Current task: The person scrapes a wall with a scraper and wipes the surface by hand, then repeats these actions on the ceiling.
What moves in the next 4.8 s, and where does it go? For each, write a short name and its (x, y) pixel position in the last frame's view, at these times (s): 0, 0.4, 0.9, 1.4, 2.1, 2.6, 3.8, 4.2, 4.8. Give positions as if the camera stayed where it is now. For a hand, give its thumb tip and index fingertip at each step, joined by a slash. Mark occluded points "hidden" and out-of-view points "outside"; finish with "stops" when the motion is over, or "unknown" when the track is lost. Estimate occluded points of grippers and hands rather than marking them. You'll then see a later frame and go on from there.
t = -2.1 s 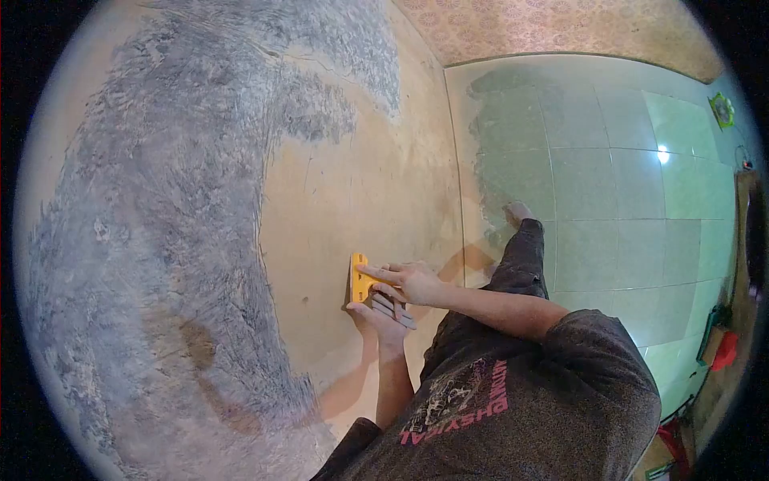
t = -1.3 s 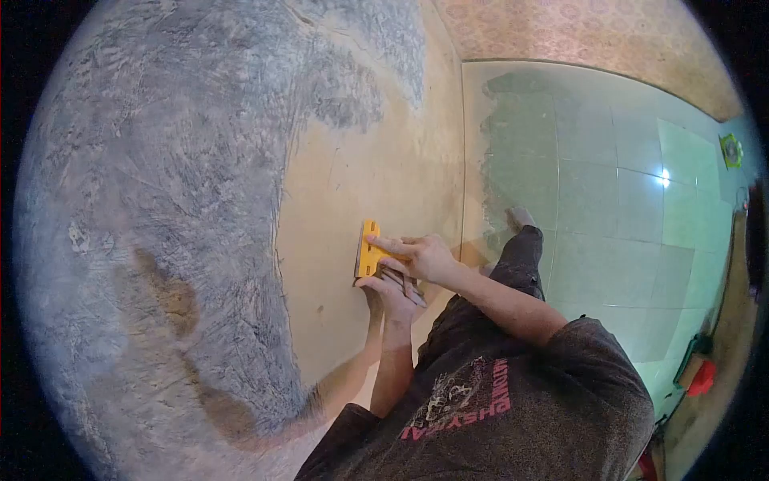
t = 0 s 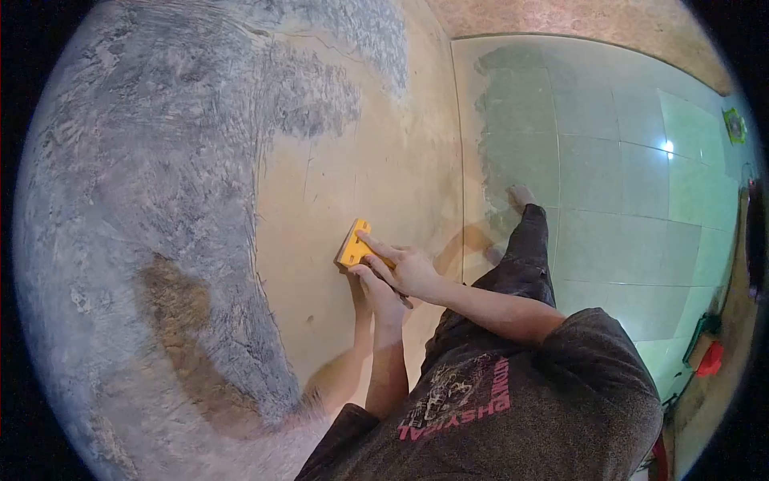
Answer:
yellow scraper: (357, 245) (355, 238) (344, 135) (353, 175) (370, 264) (368, 230) (370, 214) (361, 163) (359, 132)
folded gray sandpaper: (399, 295) (401, 286) (392, 199) (397, 240) (408, 313) (413, 282) (416, 261) (408, 215) (408, 191)
left hand: (345, 265)/(368, 247) (345, 254)/(369, 237) (332, 144)/(361, 144) (334, 189)/(368, 181) (359, 277)/(375, 261) (357, 242)/(376, 231) (363, 228)/(380, 219) (349, 175)/(371, 169) (346, 138)/(369, 140)
right hand: (369, 262)/(362, 231) (366, 249)/(360, 220) (353, 144)/(353, 123) (361, 188)/(360, 163) (378, 278)/(376, 250) (377, 242)/(373, 214) (380, 225)/(373, 197) (372, 169)/(367, 145) (365, 139)/(364, 120)

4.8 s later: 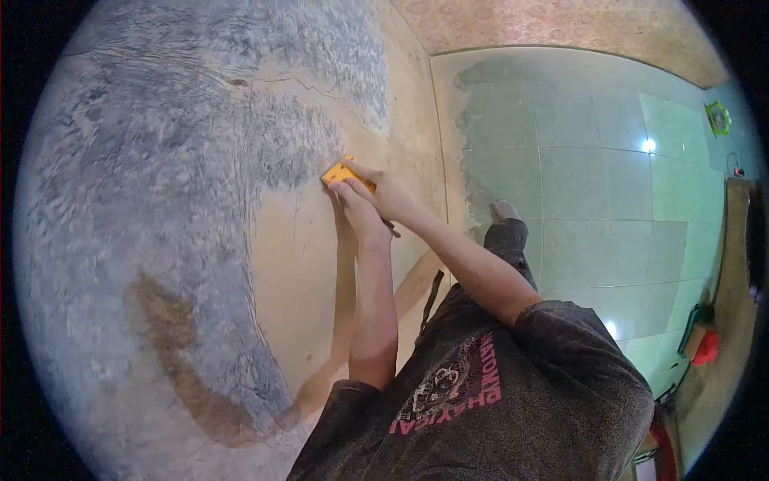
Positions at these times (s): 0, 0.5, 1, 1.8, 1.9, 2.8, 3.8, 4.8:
yellow scraper: (342, 174) (349, 267) (345, 225) (344, 165) (342, 185) (352, 265) (351, 238) (344, 157)
folded gray sandpaper: (393, 230) (395, 313) (393, 279) (392, 220) (392, 240) (401, 306) (403, 277) (394, 207)
left hand: (330, 183)/(352, 179) (339, 280)/(358, 262) (330, 241)/(349, 225) (332, 174)/(353, 172) (332, 194)/(355, 189) (345, 280)/(363, 260) (344, 255)/(360, 236) (333, 166)/(358, 160)
right hand: (349, 183)/(346, 161) (361, 281)/(354, 256) (353, 237)/(349, 212) (349, 172)/(349, 152) (350, 193)/(348, 170) (363, 278)/(354, 250) (362, 246)/(351, 220) (350, 164)/(346, 143)

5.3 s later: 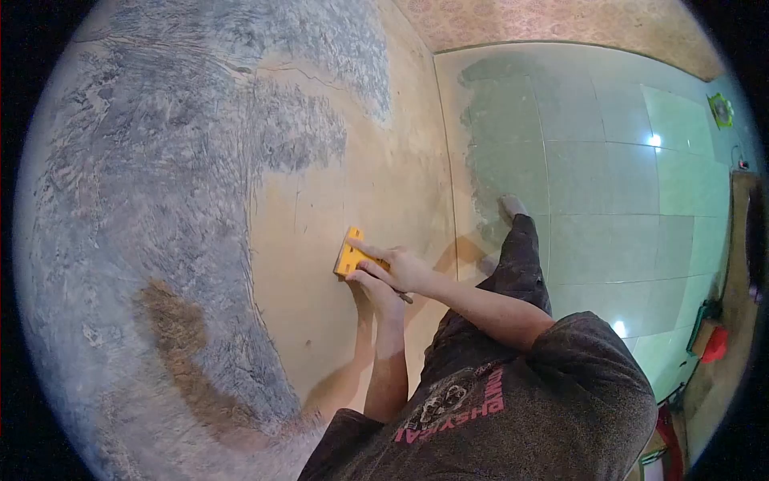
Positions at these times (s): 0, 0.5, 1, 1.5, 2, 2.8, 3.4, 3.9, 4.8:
yellow scraper: (352, 255) (347, 234) (342, 142) (345, 199) (360, 264) (358, 237) (359, 218) (354, 178) (360, 253)
folded gray sandpaper: (401, 295) (400, 279) (390, 196) (377, 238) (389, 295) (383, 261) (389, 241) (382, 206) (390, 278)
left hand: (346, 270)/(364, 251) (337, 255)/(358, 236) (332, 151)/(356, 148) (324, 219)/(361, 222) (338, 284)/(374, 273) (340, 260)/(371, 235) (345, 241)/(359, 216) (339, 196)/(375, 195) (345, 277)/(378, 259)
right hand: (365, 266)/(353, 240) (357, 245)/(348, 220) (349, 149)/(346, 130) (355, 214)/(352, 178) (375, 276)/(366, 247) (369, 247)/(360, 219) (371, 227)/(360, 198) (365, 187)/(359, 162) (372, 265)/(362, 235)

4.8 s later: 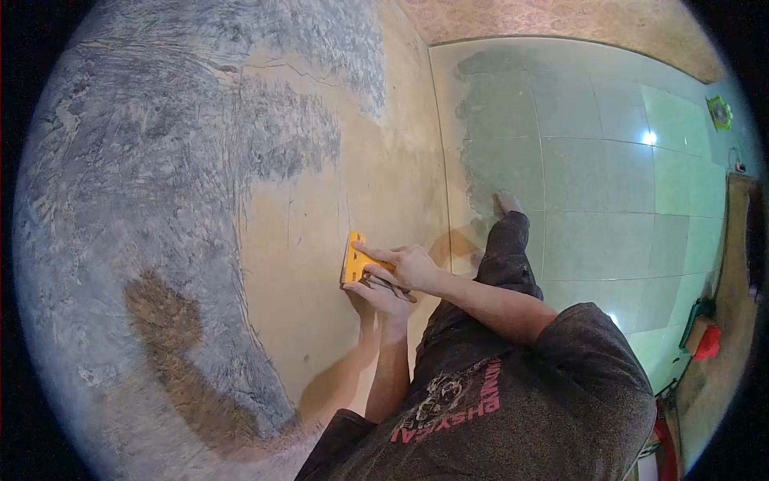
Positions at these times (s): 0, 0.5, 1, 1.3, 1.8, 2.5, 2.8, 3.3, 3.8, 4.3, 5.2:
yellow scraper: (357, 261) (349, 198) (345, 170) (352, 249) (352, 269) (340, 165) (339, 183) (349, 277) (349, 260) (345, 231) (340, 190)
folded gray sandpaper: (388, 286) (378, 228) (375, 206) (384, 279) (383, 298) (381, 217) (379, 230) (396, 319) (399, 303) (393, 272) (393, 243)
left hand: (342, 286)/(375, 266) (331, 219)/(366, 206) (324, 193)/(365, 201) (334, 272)/(355, 246) (335, 290)/(354, 261) (320, 182)/(354, 174) (326, 198)/(361, 190) (341, 296)/(359, 272) (340, 275)/(356, 256) (332, 244)/(353, 227) (329, 204)/(356, 192)
right hand: (369, 273)/(358, 242) (360, 207)/(352, 179) (356, 184)/(350, 160) (366, 258)/(357, 228) (364, 280)/(355, 248) (349, 173)/(348, 152) (350, 193)/(349, 173) (363, 292)/(355, 261) (361, 271)/(356, 241) (357, 243)/(352, 214) (350, 199)/(349, 173)

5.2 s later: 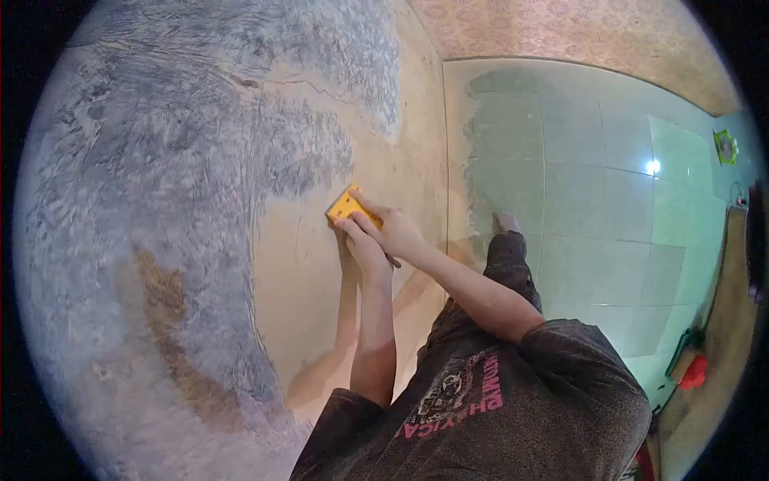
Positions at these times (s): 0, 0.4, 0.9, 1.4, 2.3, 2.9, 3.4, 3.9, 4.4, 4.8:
yellow scraper: (347, 207) (348, 274) (348, 230) (353, 146) (349, 226) (354, 176) (349, 196) (351, 168) stops
folded gray sandpaper: (393, 261) (395, 319) (393, 281) (395, 199) (394, 278) (401, 227) (396, 250) (395, 221) (392, 235) (390, 230)
left hand: (336, 220)/(362, 209) (338, 293)/(351, 272) (335, 245)/(353, 229) (343, 151)/(364, 154) (338, 238)/(357, 225) (341, 185)/(358, 178) (337, 206)/(360, 199) (339, 179)/(363, 172) (336, 182)/(361, 183) (333, 175)/(360, 173)
right hand: (357, 218)/(357, 191) (361, 287)/(357, 257) (358, 240)/(356, 214) (360, 154)/(363, 136) (361, 235)/(358, 211) (363, 185)/(361, 164) (359, 204)/(359, 183) (360, 177)/(361, 157) (358, 185)/(359, 168) (356, 175)/(358, 158)

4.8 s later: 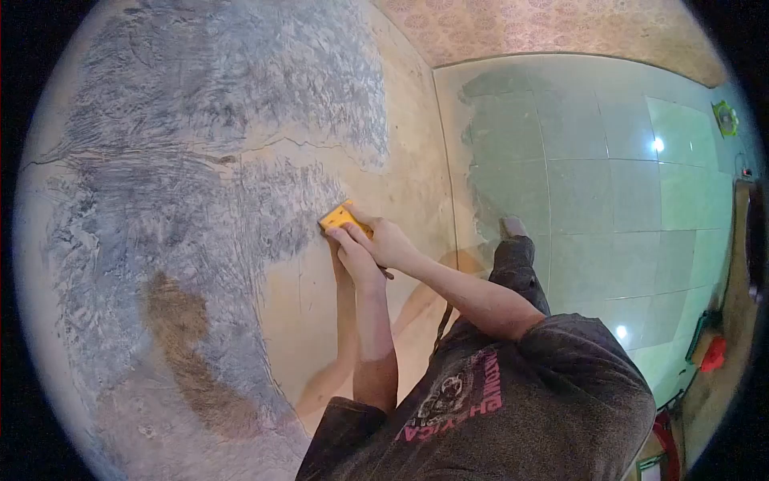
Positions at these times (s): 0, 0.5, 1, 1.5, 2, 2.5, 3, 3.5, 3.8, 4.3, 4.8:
yellow scraper: (340, 219) (352, 288) (357, 336) (355, 321) (350, 277) (401, 278) (455, 348) (532, 327) (544, 306) (555, 304) (537, 299)
folded gray sandpaper: (387, 273) (401, 326) hidden hidden hidden (411, 322) (467, 364) (524, 335) (538, 329) (544, 335) (526, 331)
left hand: (326, 228)/(354, 217) (345, 301)/(366, 279) (345, 355)/(358, 327) (344, 340)/(357, 313) (338, 295)/(356, 273) (375, 297)/(399, 287) (423, 360)/(444, 340) (519, 331)/(523, 322) (538, 335)/(536, 327) (549, 341)/(541, 324) (520, 337)/(518, 329)
right hand: (348, 224)/(350, 203) (364, 298)/(360, 270) (368, 348)/(362, 321) (365, 332)/(359, 304) (359, 286)/(356, 260) (397, 290)/(401, 267) (455, 372)/(462, 363) (532, 353)/(536, 346) (545, 337)/(548, 320) (552, 338)/(557, 319) (533, 332)/(535, 320)

